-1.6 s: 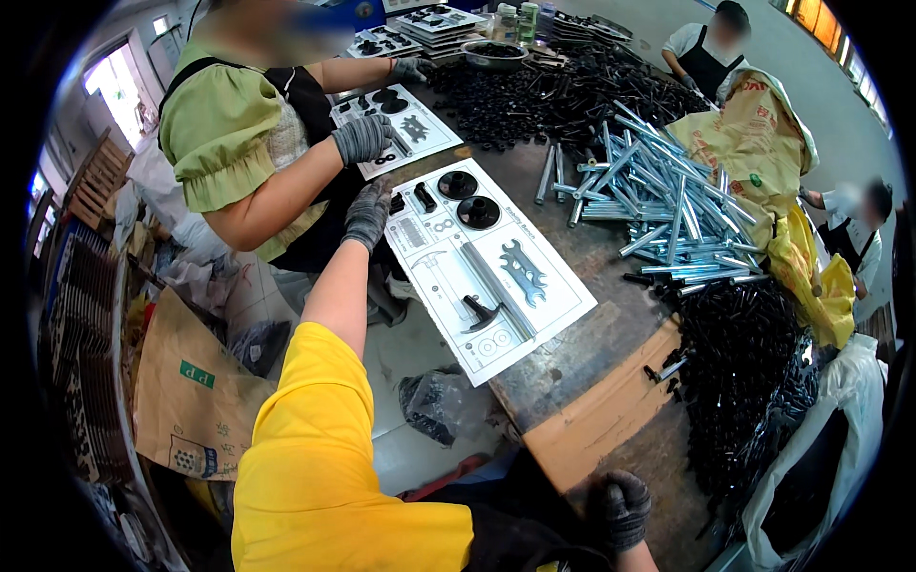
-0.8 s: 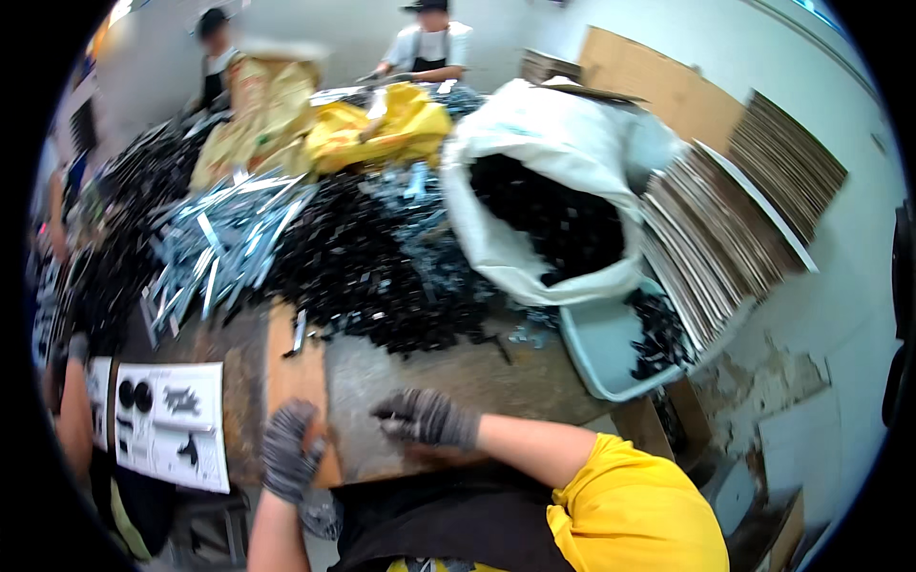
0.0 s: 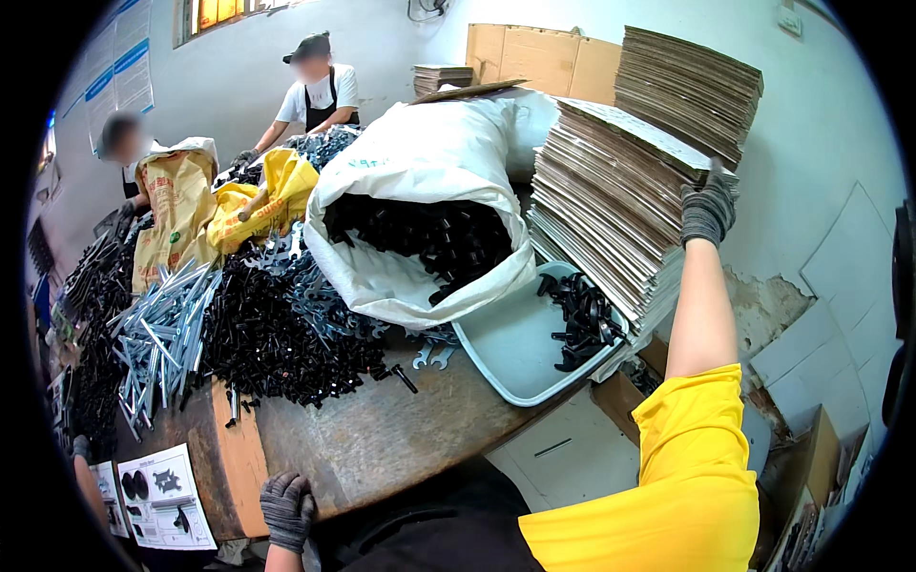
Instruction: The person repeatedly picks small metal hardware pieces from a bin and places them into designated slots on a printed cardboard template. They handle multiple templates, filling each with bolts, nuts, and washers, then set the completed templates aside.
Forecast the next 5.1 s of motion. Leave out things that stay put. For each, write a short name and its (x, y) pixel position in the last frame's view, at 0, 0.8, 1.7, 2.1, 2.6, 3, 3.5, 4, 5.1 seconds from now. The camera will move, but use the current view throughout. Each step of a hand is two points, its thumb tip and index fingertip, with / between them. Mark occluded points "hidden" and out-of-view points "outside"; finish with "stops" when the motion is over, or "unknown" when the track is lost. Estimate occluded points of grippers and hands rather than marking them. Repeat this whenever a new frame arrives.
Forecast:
printed cardboard template: (644, 134) (368, 314) (333, 489) (317, 481) stops
left hand: (309, 499)/(302, 484) (218, 481)/(230, 448) (247, 485)/(228, 459) (292, 394)/(285, 367) (282, 385)/(280, 378) (247, 496)/(238, 485) (260, 545)/(255, 541) (285, 532)/(276, 522) (311, 548)/(298, 539)
right hand: (685, 189)/(716, 162) (604, 316)/(604, 292) (386, 385)/(376, 369) (325, 370)/(317, 356) (319, 361)/(319, 355) (312, 417)/(303, 410) (344, 461)/(335, 455) (306, 519)/(295, 514) (320, 531)/(319, 519)

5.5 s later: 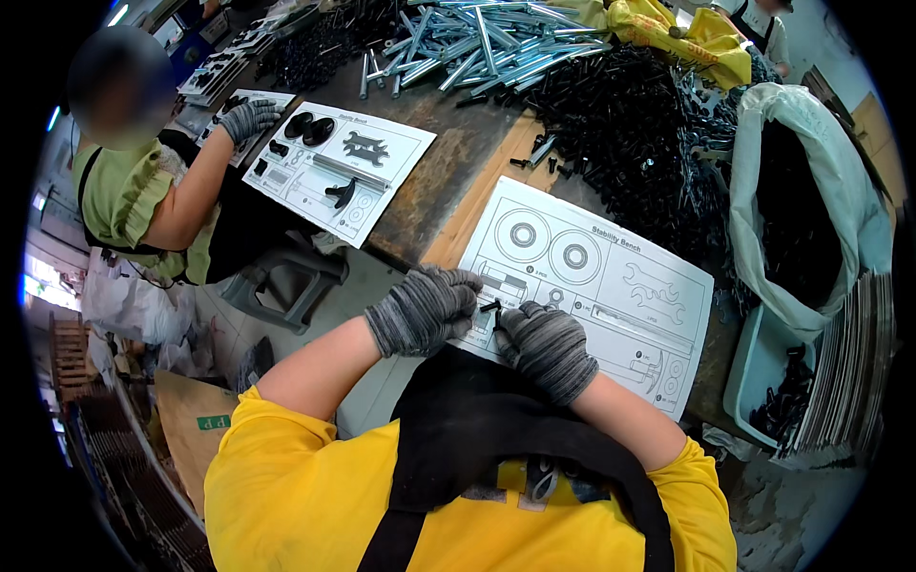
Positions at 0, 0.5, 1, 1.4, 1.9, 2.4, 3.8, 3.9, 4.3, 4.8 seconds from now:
left hand: (464, 324)/(466, 308) (470, 335)/(475, 311) (476, 341)/(480, 304) (504, 210)/(503, 180) (553, 141)/(542, 133) (481, 106)/(486, 113) (476, 277)/(467, 272) (474, 274)/(468, 268) (472, 265)/(481, 253) (477, 294)/(485, 272)
right hand: (502, 336)/(512, 326) (497, 343)/(499, 329) (513, 348)/(507, 324) (609, 259)/(606, 243) (576, 168)/(569, 143) (573, 201)/(574, 194) (530, 306)/(530, 301) (530, 305)/(531, 298) (539, 321)/(538, 303) (527, 297)/(529, 278)

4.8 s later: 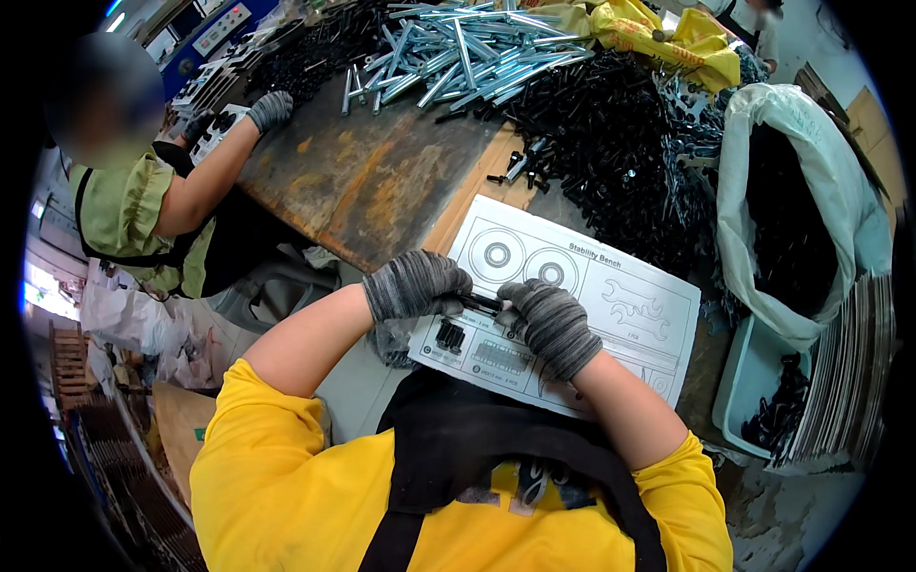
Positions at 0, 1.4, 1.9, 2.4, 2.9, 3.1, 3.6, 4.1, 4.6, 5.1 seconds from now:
long black bolt: (484, 300) hidden (468, 290) (468, 290) (468, 290) (468, 290) (468, 290) hidden hidden hidden
long black bolt: (479, 307) hidden (464, 296) (464, 296) (464, 296) (464, 296) (464, 296) hidden hidden hidden
silver metal rod: hidden (635, 287) (616, 347) stops
black T-handle knob: hidden hidden (724, 392) (619, 386) (629, 390) stops
flat silver wrench: hidden hidden hidden hidden hidden hidden (705, 201) (663, 255) (622, 285) (620, 281)
flat silver wrench: hidden hidden hidden hidden hidden hidden (707, 207) (656, 278) (631, 330) (629, 328)
left hand: (454, 312)/(462, 291) (567, 292)/(563, 273) (556, 336)/(561, 317) (558, 336)/(563, 317) (568, 338)/(563, 319) (565, 338)/(563, 318) (568, 336)/(570, 317) (644, 251)/(647, 230) (601, 284)/(607, 265) (587, 284)/(598, 269)
right hand: (503, 316)/(506, 296) (776, 386)/(782, 380) (717, 384)/(725, 360) (618, 394)/(618, 376) (695, 268)/(699, 257) (669, 213)/(682, 203) (701, 217)/(705, 221) (679, 286)/(672, 273) (638, 334)/(652, 314) (646, 343)/(657, 326)

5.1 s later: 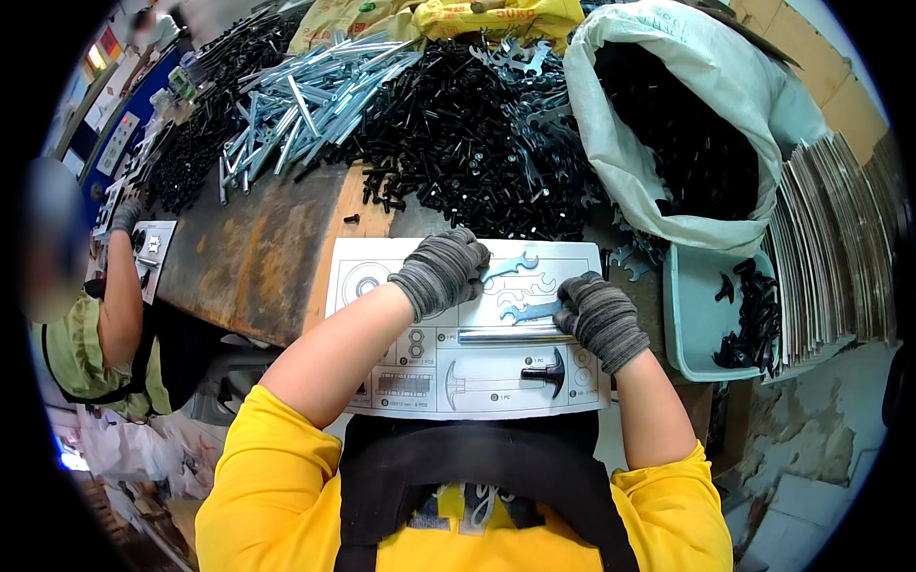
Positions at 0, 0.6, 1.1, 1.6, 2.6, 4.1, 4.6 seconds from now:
printed cardboard template: (467, 329) (467, 329) (467, 329) (467, 329) (467, 329) (458, 327) (448, 331)
flat silver wrench: (507, 267) (515, 280) (522, 289) (514, 294) (232, 268) stops
round black plastic disc: hidden hidden hidden hidden (560, 201) (184, 261) (184, 261)
round black plastic disc: hidden hidden hidden hidden (607, 223) (200, 265) (200, 265)
left hand: (472, 283)/(479, 264) (485, 272)/(492, 263) (500, 290)/(494, 277) (478, 299)/(496, 275) (509, 263)/(510, 199) (330, 396)/(307, 356) (330, 398)/(321, 365)
right hand: (560, 317)/(566, 295) (558, 317)/(566, 294) (559, 313)/(566, 291) (578, 290)/(586, 265) (587, 192)/(573, 176) (609, 325)/(611, 303) (597, 343)/(587, 311)

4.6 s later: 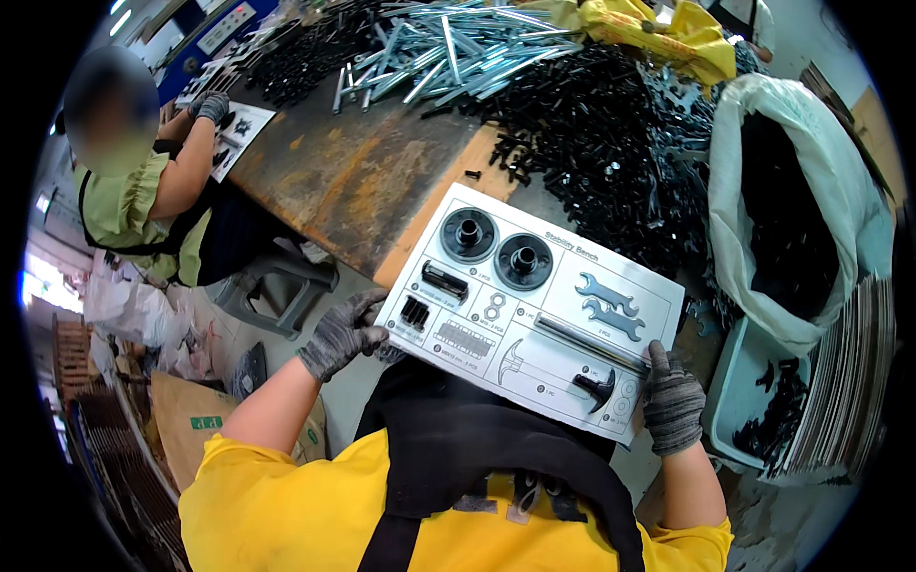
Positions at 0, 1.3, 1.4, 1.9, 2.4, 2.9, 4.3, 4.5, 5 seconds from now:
printed cardboard template: (527, 315) (357, 225) (346, 220) (325, 202) (310, 191) stops
printed cardboard template: hidden (522, 307) (518, 304) (526, 308) (533, 308) (541, 317) stops
silver metal rod: hidden hidden hidden hidden hidden (494, 89) (600, 342) stops
black T-handle knob: hidden hidden hidden hidden hidden hidden (636, 380) (597, 380) (596, 380)
left hand: (385, 335)/(387, 300) (291, 250)/(302, 236) (283, 242)/(294, 228) (263, 228)/(260, 227) (463, 119)/(453, 97) (484, 107)/(476, 112) (531, 284)/(544, 250) (522, 268)/(536, 229) (525, 270)/(536, 227)
right hand: (651, 379)/(655, 346) (486, 287)/(475, 252) (508, 287)/(498, 252) (612, 314)/(610, 296) (617, 320)/(614, 305) (609, 312)/(608, 299) (639, 392)/(651, 372) (600, 392)/(613, 374) (594, 398)/(606, 371)

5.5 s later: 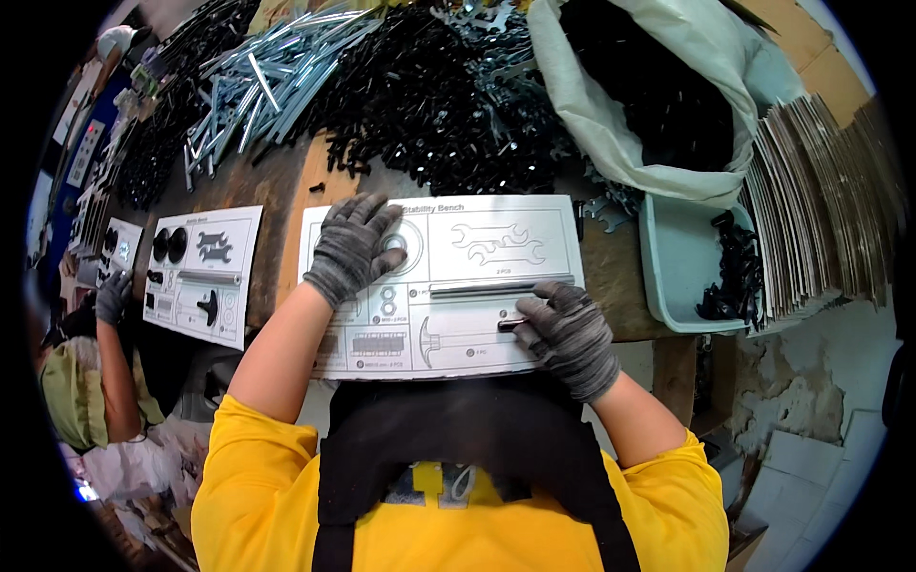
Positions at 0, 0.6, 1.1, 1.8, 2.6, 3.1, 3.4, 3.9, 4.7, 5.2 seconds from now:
flat silver wrench: hidden hidden hidden (488, 209) (487, 229) (494, 235) stops
flat silver wrench: hidden hidden hidden (521, 239) (501, 254) stops
round black plastic disc: hidden hidden hidden hidden hidden hidden hidden hidden (666, 72) (650, 139)
left hand: (397, 252)/(391, 209) (392, 253)/(390, 210) (393, 250)/(390, 213) (476, 196)/(486, 160) (452, 241)/(463, 221) (457, 248)/(473, 227) (450, 250)/(466, 228) (452, 244)/(464, 222) (456, 242)/(462, 224) (464, 230)/(471, 192)
right hand: (528, 322)/(531, 300) (624, 139)/(627, 122) (572, 151)/(595, 126) (504, 216)/(499, 212) (530, 262)/(537, 242) (533, 256)/(540, 242) (563, 214)/(567, 195) (678, 105)/(689, 85) (692, 106)/(686, 87) (666, 126)/(659, 103)

